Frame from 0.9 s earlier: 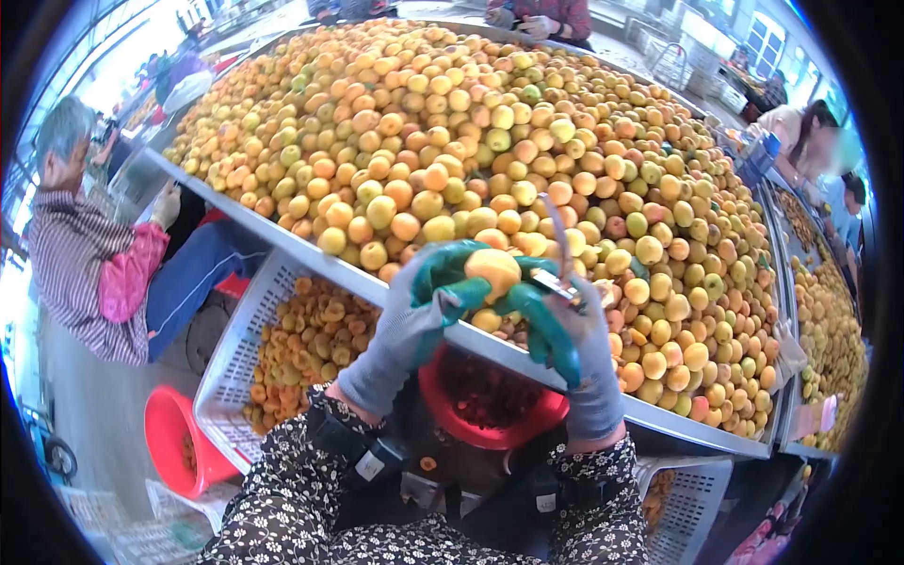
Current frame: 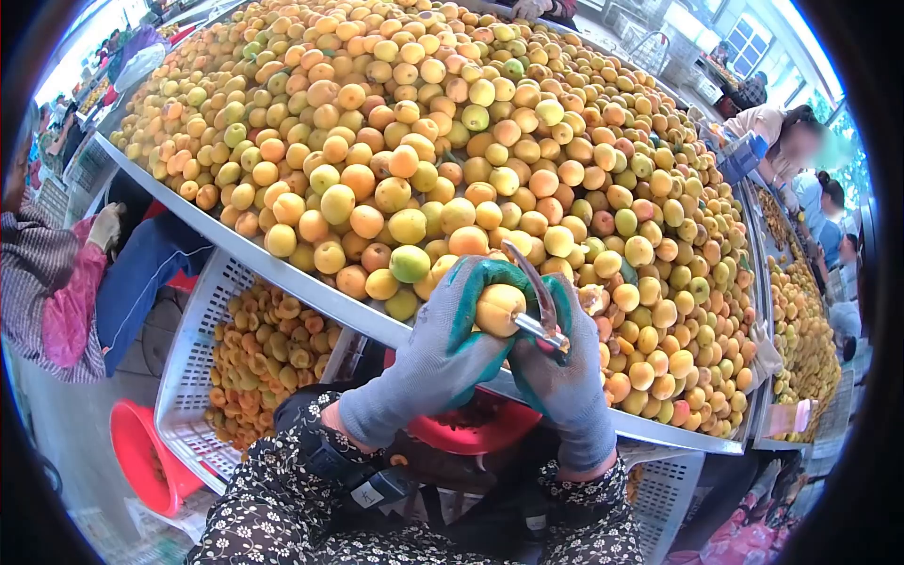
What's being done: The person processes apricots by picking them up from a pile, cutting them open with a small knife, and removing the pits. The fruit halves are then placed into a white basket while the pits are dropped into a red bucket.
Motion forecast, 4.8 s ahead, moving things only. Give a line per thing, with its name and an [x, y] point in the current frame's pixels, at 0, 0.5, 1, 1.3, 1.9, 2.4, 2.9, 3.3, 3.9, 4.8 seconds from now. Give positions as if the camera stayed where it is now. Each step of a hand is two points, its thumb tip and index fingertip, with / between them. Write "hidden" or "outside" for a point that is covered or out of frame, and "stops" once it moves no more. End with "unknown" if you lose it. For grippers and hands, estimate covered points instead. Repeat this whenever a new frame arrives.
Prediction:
small curved knife: [544, 308] [561, 280] [503, 317] [498, 319] [523, 318] [521, 302] [596, 285] [591, 283] [516, 306] [598, 281]
yellow-orange apricot: [500, 309] [453, 290] [466, 293] [464, 301] [493, 301] [489, 273] [453, 227] [538, 282] hidden hidden
left hand: [508, 334]/[510, 289] [471, 315]/[472, 268] [484, 312]/[493, 275] [481, 320]/[485, 281] [501, 336]/[513, 274] [504, 299]/[504, 237] [463, 258]/[459, 224] [543, 308]/[537, 271] [513, 280]/[531, 296] [514, 288]/[512, 262]
right hand: [515, 341]/[528, 303] [552, 296]/[564, 270] [513, 340]/[520, 317] [506, 337]/[512, 312] [524, 337]/[526, 300] [525, 320]/[525, 306] [536, 300]/[528, 291] [559, 277]/[554, 272] [507, 312]/[536, 297] [554, 277]/[552, 265]

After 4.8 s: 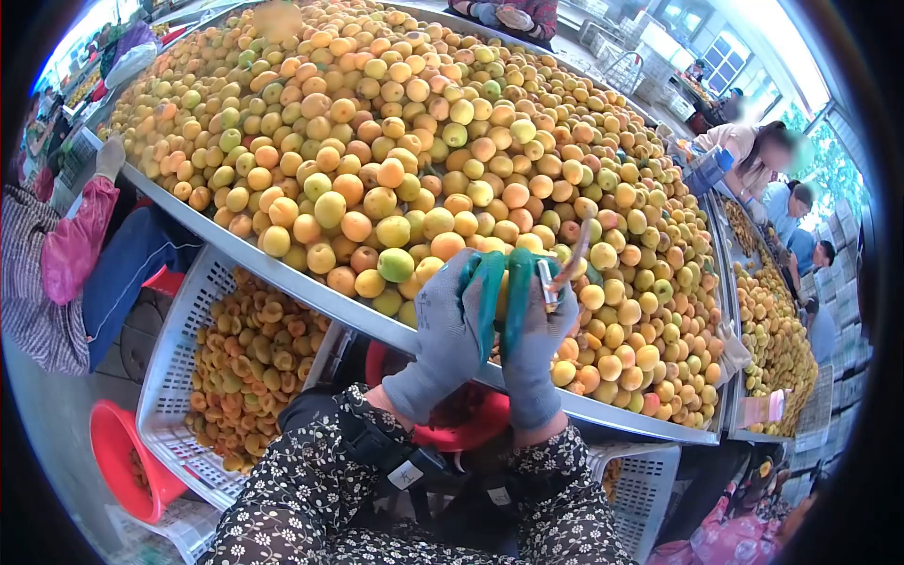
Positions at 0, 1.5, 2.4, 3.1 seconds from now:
small curved knife: [565, 274] [529, 301] [500, 288] [509, 283]
yellow-orange apricot: hidden [507, 278] [471, 252] [495, 259]
left hand: [493, 279]/[490, 259] [513, 268]/[515, 240] [468, 272]/[475, 237] [478, 284]/[498, 258]
right hand: [526, 271]/[525, 262] [521, 331]/[527, 324] [496, 317]/[503, 303] [508, 306]/[521, 289]

